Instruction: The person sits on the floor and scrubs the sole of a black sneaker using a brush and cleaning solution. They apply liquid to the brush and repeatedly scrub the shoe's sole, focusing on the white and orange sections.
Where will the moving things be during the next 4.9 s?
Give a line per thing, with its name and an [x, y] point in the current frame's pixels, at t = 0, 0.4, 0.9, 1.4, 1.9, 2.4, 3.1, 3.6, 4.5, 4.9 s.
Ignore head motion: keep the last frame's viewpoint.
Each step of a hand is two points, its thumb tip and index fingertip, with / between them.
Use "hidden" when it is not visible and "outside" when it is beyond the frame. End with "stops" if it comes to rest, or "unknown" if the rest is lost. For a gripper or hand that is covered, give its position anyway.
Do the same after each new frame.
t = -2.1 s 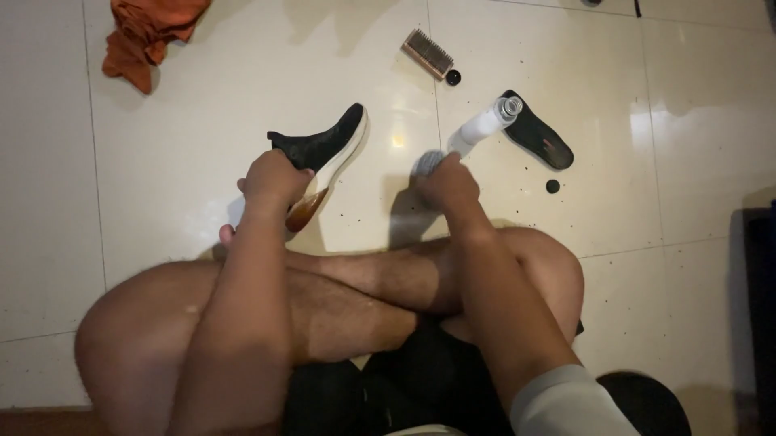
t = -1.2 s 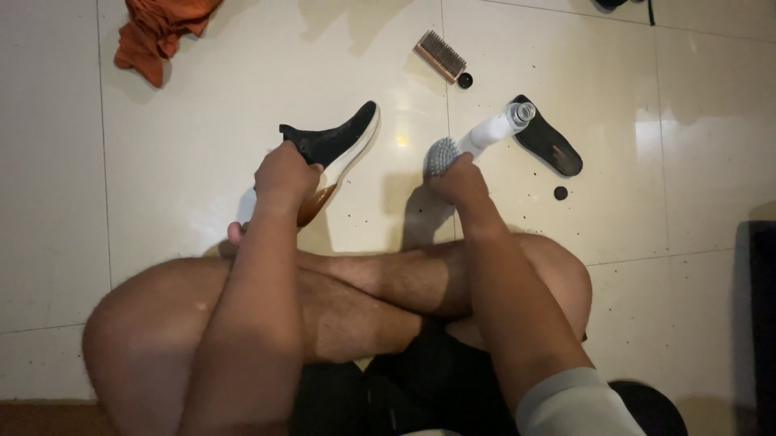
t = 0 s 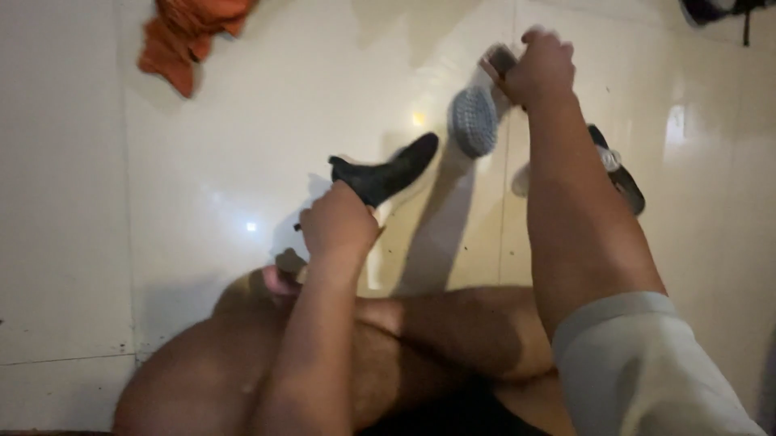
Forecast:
wooden shoe brush: [501, 67] [539, 58] [507, 83] [499, 176] [486, 201] stops
clear bottle of white cleaning solution: [603, 162] [603, 162] [603, 162] [603, 162] [603, 162] [580, 170] [605, 168] [551, 227] [560, 218] [553, 221]
right hand: [493, 71]/[527, 40] [522, 46]/[540, 60] [487, 99]/[518, 83] [482, 183]/[502, 179] [496, 209]/[528, 204] [559, 161]/[586, 148] [579, 159]/[605, 150] [510, 220]/[547, 182] [525, 216]/[563, 188] [529, 201]/[558, 189]

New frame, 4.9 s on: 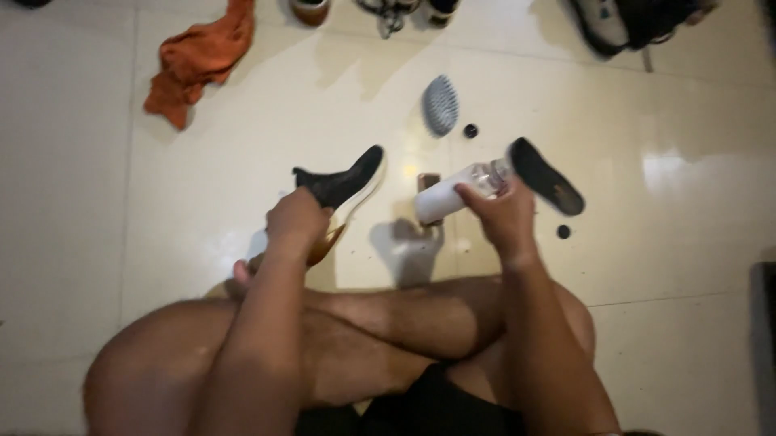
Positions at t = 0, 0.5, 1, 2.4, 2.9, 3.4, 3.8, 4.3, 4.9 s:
clear bottle of white cleaning solution: [462, 191] [461, 190] [455, 191] [466, 182] [460, 187] [470, 179] [458, 185] [472, 177] [501, 172]
right hand: [453, 187]/[479, 177] [444, 194]/[473, 169] [437, 200]/[466, 171] [449, 186]/[482, 167] [459, 177]/[483, 175] [449, 190]/[481, 162] [451, 183]/[477, 166] [454, 187]/[487, 161] [494, 171]/[522, 162]

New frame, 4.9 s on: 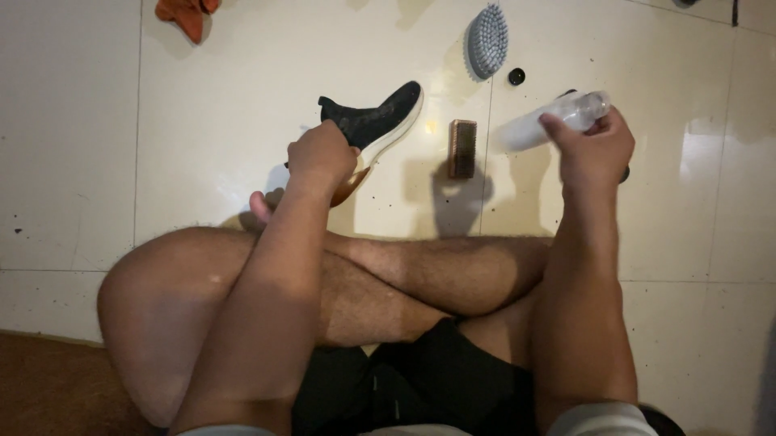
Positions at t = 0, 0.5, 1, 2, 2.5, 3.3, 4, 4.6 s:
clear bottle of white cleaning solution: [553, 122] [555, 121] [530, 125] [526, 124] [523, 128] [529, 124] [535, 122] [526, 125]
right hand: [543, 121]/[578, 113] [539, 124]/[573, 108] [533, 114]/[558, 109] [522, 124]/[557, 108] [528, 119]/[553, 106] [537, 112]/[559, 110] [526, 120]/[559, 103] [532, 113]/[555, 118]

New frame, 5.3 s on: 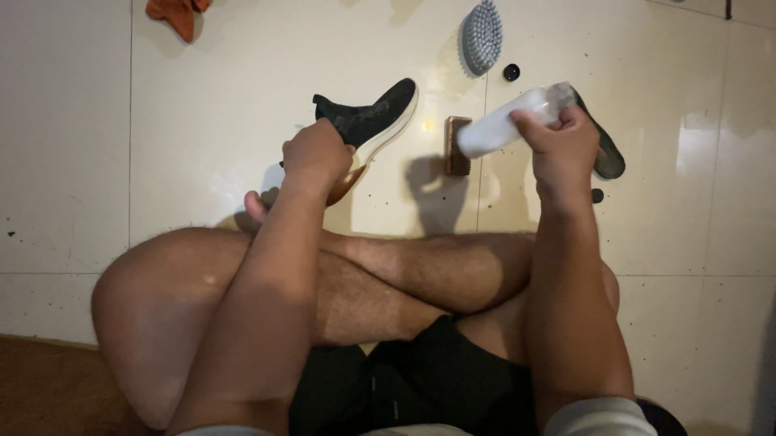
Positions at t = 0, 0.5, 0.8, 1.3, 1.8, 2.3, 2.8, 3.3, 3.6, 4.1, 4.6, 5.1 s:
clear bottle of white cleaning solution: [517, 121] [499, 141] [493, 150] [490, 145] [487, 144] [486, 143] [486, 143] [483, 143] [483, 141] [508, 132] [530, 132] [531, 133]
right hand: [519, 119]/[543, 107] [485, 155]/[516, 115] [484, 159]/[504, 130] [483, 154]/[497, 123] [482, 154]/[495, 121] [481, 153]/[494, 121] [483, 152]/[493, 120] [484, 153]/[491, 119] [484, 153]/[491, 119] [498, 144]/[518, 110] [518, 146]/[542, 128] [443, 159]/[472, 151]

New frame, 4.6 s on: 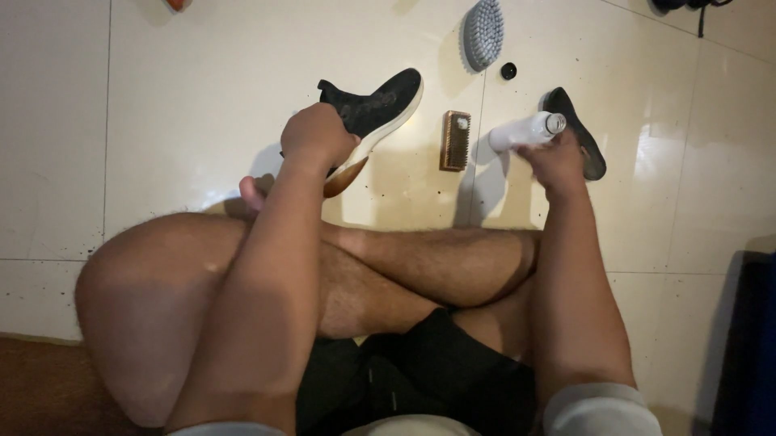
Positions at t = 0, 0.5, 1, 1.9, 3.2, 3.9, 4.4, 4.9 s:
black sneaker with white and orange sole: [360, 121] [356, 119] [358, 115] [361, 127] [358, 131] [374, 183] [372, 166] [373, 166]
wooden shoe brush: [456, 140] [454, 140] [440, 113] [376, 147] [405, 126] [450, 143] [441, 141] [445, 146]
left hand: [350, 139]/[333, 141] [345, 126]/[335, 125] [347, 126]/[333, 120] [344, 124]/[334, 125] [356, 199]/[301, 141] [375, 235]/[335, 170] [365, 218]/[333, 165] [358, 218]/[335, 163]
right hand: [514, 144]/[537, 128] [441, 153]/[468, 146] [432, 143]/[456, 113] [379, 170]/[365, 136] [409, 147]/[401, 116] [452, 164]/[442, 122] [448, 157]/[436, 126] [451, 158]/[439, 127]

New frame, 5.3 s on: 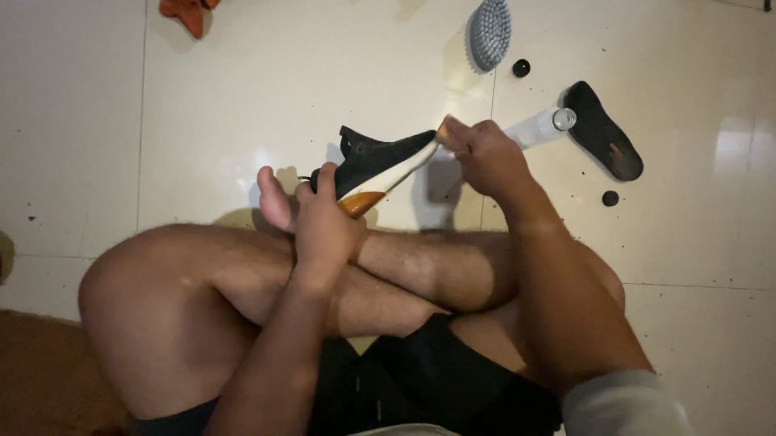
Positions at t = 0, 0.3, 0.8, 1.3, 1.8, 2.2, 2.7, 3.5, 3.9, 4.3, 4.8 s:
black sneaker with white and orange sole: [369, 168] [371, 167] [367, 165] [360, 155] [360, 154] [361, 151] [366, 149] [369, 146] [371, 146] [374, 147] [379, 145]
wooden shoe brush: [452, 136] [452, 138] [447, 129] [427, 149] [410, 134] [422, 126] [403, 158] [381, 174] [381, 181] [397, 165] [403, 174]
left hand: [357, 218]/[329, 168] [359, 218]/[333, 168] [357, 219]/[330, 167] [352, 214]/[323, 161] [354, 208]/[324, 159] [356, 206]/[323, 159] [366, 197]/[330, 153] [373, 196]/[334, 151] [378, 202]/[327, 151] [380, 199]/[332, 149] [386, 212]/[338, 145]
right hand: [459, 153]/[448, 121] [446, 138]/[445, 140] [448, 145]/[433, 118] [435, 168]/[419, 139] [422, 155]/[409, 144] [429, 147]/[418, 128] [406, 178]/[393, 159] [397, 183]/[380, 181] [393, 200]/[379, 182] [408, 179]/[391, 161] [409, 195]/[406, 165]

